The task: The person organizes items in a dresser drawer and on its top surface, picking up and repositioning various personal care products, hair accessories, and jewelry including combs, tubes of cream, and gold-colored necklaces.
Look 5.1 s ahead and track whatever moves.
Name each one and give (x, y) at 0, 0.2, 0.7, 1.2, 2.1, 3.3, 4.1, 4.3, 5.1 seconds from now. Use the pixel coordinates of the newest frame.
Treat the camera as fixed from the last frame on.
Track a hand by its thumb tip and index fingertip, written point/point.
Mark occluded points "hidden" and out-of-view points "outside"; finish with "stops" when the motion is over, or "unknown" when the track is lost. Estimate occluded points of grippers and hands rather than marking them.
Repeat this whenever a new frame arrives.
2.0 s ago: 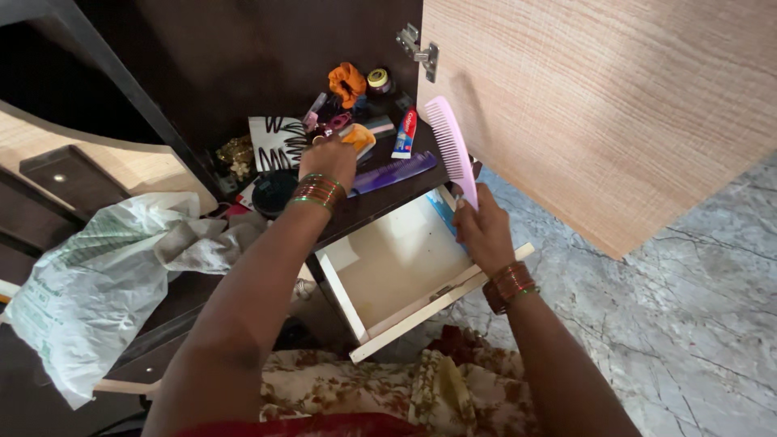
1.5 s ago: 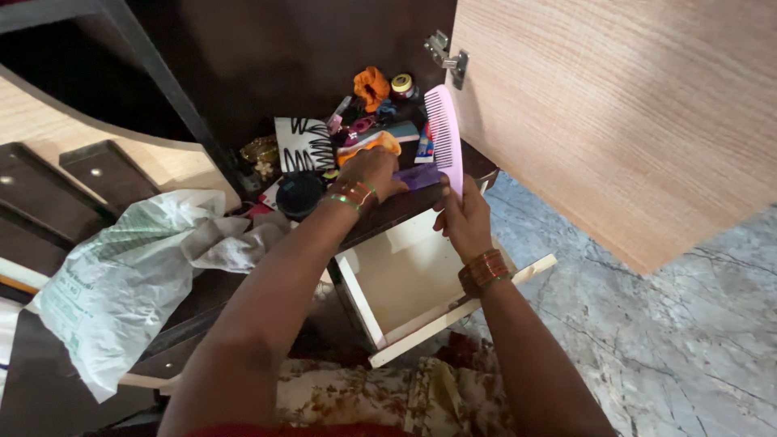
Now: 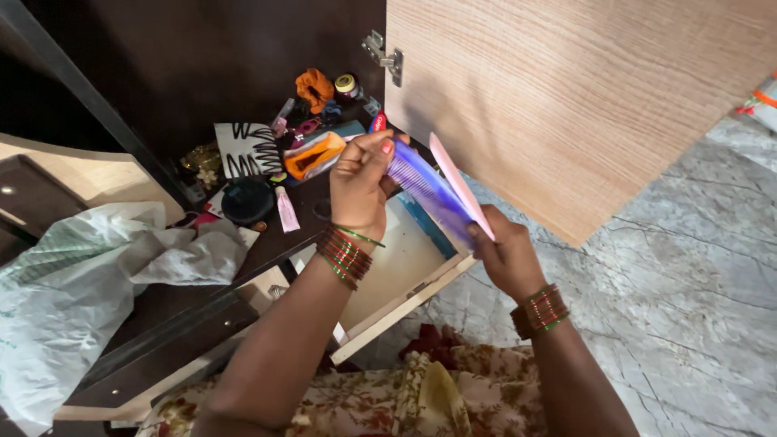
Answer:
pink comb: (460, 185) (480, 182) (485, 174) (468, 186) (394, 243) (414, 280) (381, 256) (392, 236) (412, 230)
purple comb: (431, 192) (446, 191) (449, 194) (430, 205) (414, 231) (425, 271) (383, 258) (390, 243) (413, 242)
grey cloth: (194, 255) (194, 255) (152, 284) (170, 217) (458, 252) (457, 231) (469, 275) (465, 269) (455, 255)
left hand: (389, 147)/(389, 136) (391, 160)/(395, 146) (180, 248)/(161, 225) (183, 231)/(170, 209) (415, 248)/(424, 249) (416, 268)/(428, 257) (381, 251)/(373, 227) (381, 217)/(369, 205) (404, 228)/(401, 214)
right hand: (471, 225)/(468, 219) (485, 221)/(483, 218) (472, 224)/(462, 215) (448, 243)/(437, 235) (463, 257)/(476, 231) (465, 237)/(474, 221) (475, 235)/(481, 209) (471, 232)/(462, 219) (458, 223)/(450, 217)

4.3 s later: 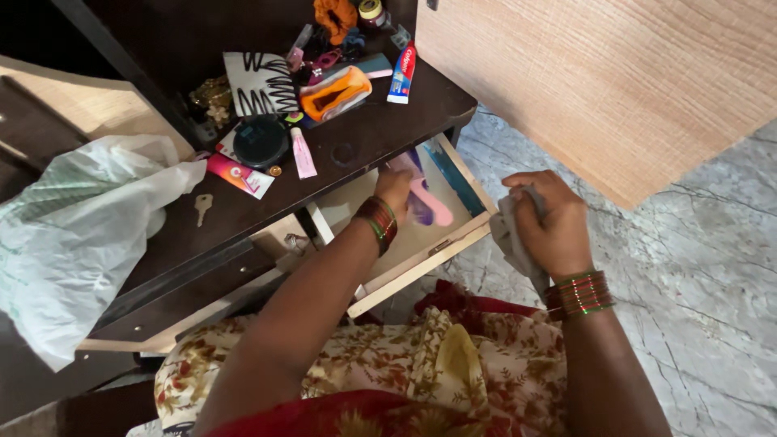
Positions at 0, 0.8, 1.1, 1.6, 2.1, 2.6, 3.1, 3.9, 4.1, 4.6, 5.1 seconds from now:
pink comb: (421, 191) (444, 185) (436, 182) (439, 188) (414, 186) (414, 186) (418, 190) (428, 188) (426, 194) (418, 190) (417, 196)
purple comb: (419, 198) (444, 198) (443, 189) (442, 194) (424, 187) (428, 192) (431, 196) (432, 182) (432, 198) (422, 192) (418, 198)
grey cloth: (515, 237) (505, 220) (499, 221) (514, 206) (487, 140) (220, 139) (135, 148) (162, 166) stops
left hand: (412, 169)/(399, 154) (435, 183)/(433, 166) (447, 214)/(467, 204) (439, 207)/(457, 195) (446, 212)/(453, 170) (230, 176)/(218, 140) (185, 173)/(144, 141) (406, 251)/(412, 219) (420, 225)/(418, 192) (419, 212)/(421, 210) (285, 98)/(266, 62)
right hand: (521, 193)/(512, 177) (506, 182)/(497, 174) (502, 179)/(491, 172) (528, 159)/(517, 154) (498, 166)/(517, 127) (411, 175)/(412, 136) (436, 206)/(430, 203) (435, 215)/(446, 215) (433, 196)/(442, 188) (353, 105)/(350, 63) (358, 88)/(355, 67)

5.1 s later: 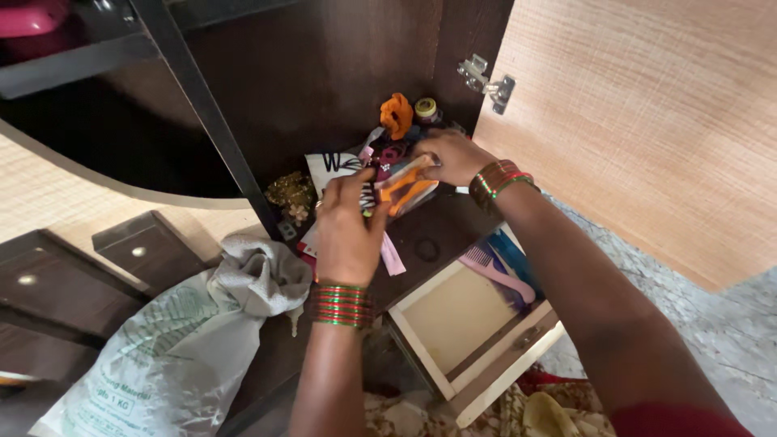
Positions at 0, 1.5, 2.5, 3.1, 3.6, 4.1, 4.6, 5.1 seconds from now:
orange lice comb: (407, 186) (329, 183) (366, 201) (411, 204) (402, 198) (314, 186) (359, 215) (362, 220)
light blue lice comb: (429, 159) (429, 159) (429, 159) (429, 159) (429, 159) (429, 159) (409, 171) (417, 171)
left hand: (390, 204)/(374, 174) (322, 184)/(326, 179) (357, 203)/(341, 169) (401, 199)/(391, 166) (395, 197)/(386, 172) (313, 187)/(298, 167) (337, 193)/(304, 161) (334, 191)/(341, 180)
right hand: (422, 180)/(417, 161) (412, 217)/(403, 176) (414, 200)/(420, 171) (414, 193)/(417, 177) (407, 188)/(407, 176) (447, 158)/(438, 153) (430, 180)/(420, 154) (432, 188)/(425, 154)

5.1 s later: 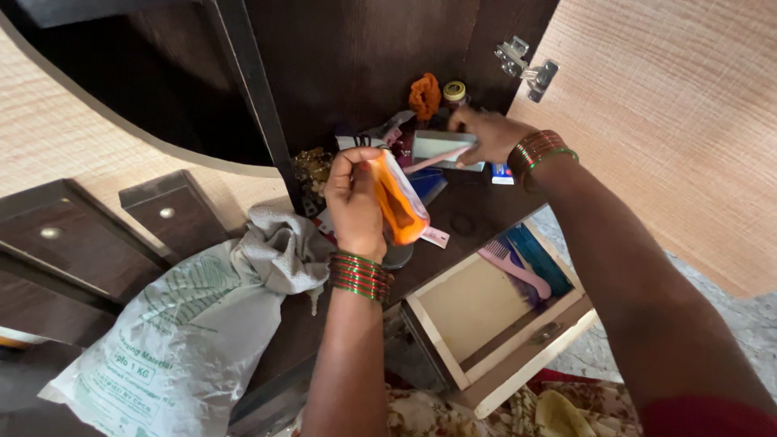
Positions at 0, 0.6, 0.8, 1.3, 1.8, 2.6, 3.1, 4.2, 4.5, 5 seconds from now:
orange lice comb: (396, 197) (390, 194) (396, 198) (397, 198) (344, 154) (337, 155) (338, 158) (374, 164) (425, 177) (551, 250)
light blue lice comb: (446, 151) (486, 111) (492, 126) (415, 154) (387, 179) (380, 177) (377, 184) (389, 193) (443, 204) (564, 309)
dark blue lice comb: (426, 185) (426, 185) (426, 185) (426, 185) (426, 185) (415, 188) (410, 183) (452, 173) (528, 192) (607, 294)
thin pink eyebrow razor: (438, 158) (438, 158) (438, 158) (431, 170) (428, 175) (448, 146) stops
left hand: (366, 165)/(375, 153) (383, 162)/(367, 146) (385, 166)/(375, 150) (354, 162)/(365, 142) (378, 164)/(366, 136) (372, 164)/(358, 134) (370, 168)/(361, 139) (378, 170)/(363, 136) (438, 176)/(388, 124) (551, 255)/(541, 215)
right hand: (461, 169)/(455, 133) (507, 107)/(501, 80) (504, 127)/(497, 101) (451, 157)/(460, 114) (442, 189)/(437, 181) (407, 216)/(402, 165) (409, 217)/(407, 160) (446, 170)/(439, 143) (515, 190)/(503, 141) (571, 275)/(584, 231)

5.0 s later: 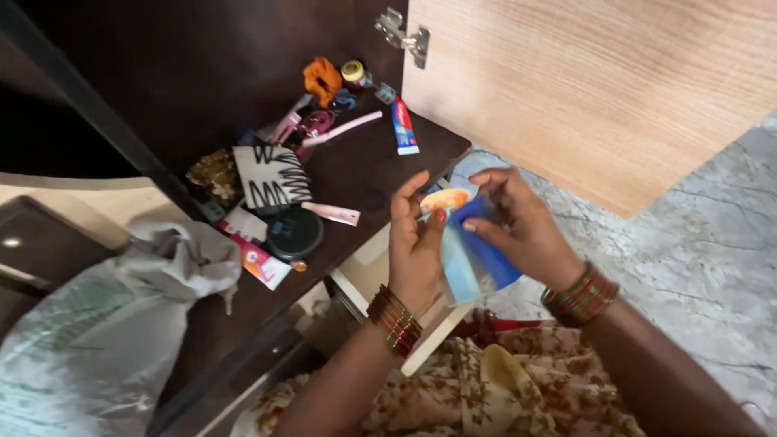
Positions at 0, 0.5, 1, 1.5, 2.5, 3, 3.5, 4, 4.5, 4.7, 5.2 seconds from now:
pink comb: (428, 224) (428, 224) (428, 224) (428, 224) (428, 224) (428, 224) (428, 224) (422, 208) (441, 218) stops
orange lice comb: (447, 209) (468, 238) (494, 237) (481, 224) (419, 204) (423, 200) (423, 200) (423, 200) hidden hidden hidden
light blue lice comb: (459, 263) (457, 265) (511, 271) (507, 272) (446, 229) hidden hidden hidden hidden hidden hidden
dark blue lice comb: (488, 243) (524, 240) (529, 257) (500, 254) (449, 227) (456, 230) (456, 230) (457, 228) (451, 222) (455, 226) hidden
left hand: (445, 214)/(430, 177) (460, 228)/(467, 216) (485, 236)/(511, 226) (484, 230)/(479, 220) (412, 211)/(395, 203) (419, 218)/(410, 217) (433, 228)/(433, 229) (434, 230)/(435, 231) (439, 233)/(445, 226) (439, 235)/(444, 223) (439, 238)/(434, 221)
right hand: (466, 230)/(471, 185) (517, 220)/(524, 190) (515, 230)/(531, 192) (521, 243)/(522, 212) (498, 237)/(486, 220) (496, 230)/(487, 221) (497, 217)/(482, 207) (459, 225)/(450, 209) (456, 229)/(441, 209) (457, 229)/(441, 209) (470, 211)/(468, 208)

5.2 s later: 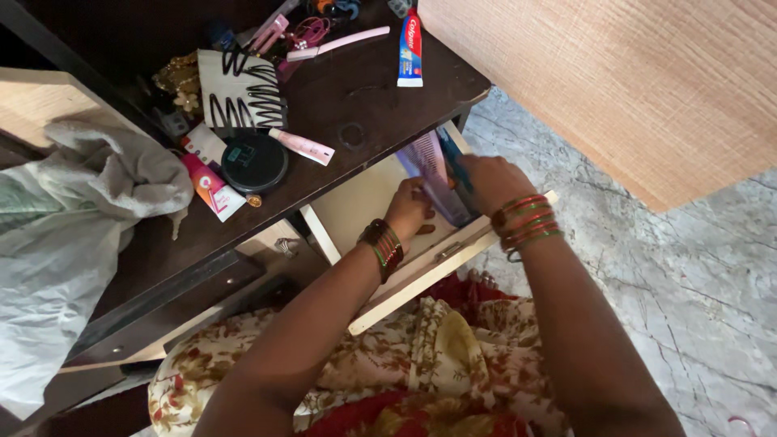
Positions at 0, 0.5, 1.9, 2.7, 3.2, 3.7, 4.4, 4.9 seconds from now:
pink comb: (437, 176) (433, 184) (417, 188) stops
purple comb: (430, 188) (426, 189) (403, 190) (417, 181) (419, 191) (414, 197) (391, 187) (391, 187)
white card of black hair clips: (242, 89) (242, 89) (242, 89) (242, 89) (242, 89) (242, 89) (239, 87) (289, 56)
left hand: (429, 201)/(429, 182) (420, 195)/(412, 172) (372, 231)/(378, 204) (380, 254)/(383, 230) (409, 204)/(412, 186) (423, 230)/(423, 193) (234, 127)/(216, 97) (222, 101)/(222, 85)
right hand: (465, 178)/(465, 174) (429, 191)/(421, 187) (436, 208)/(419, 196) (424, 212)/(424, 200) (438, 196)/(442, 200) (444, 195)/(452, 201) (405, 105)/(420, 104) (341, 83)/(350, 14)

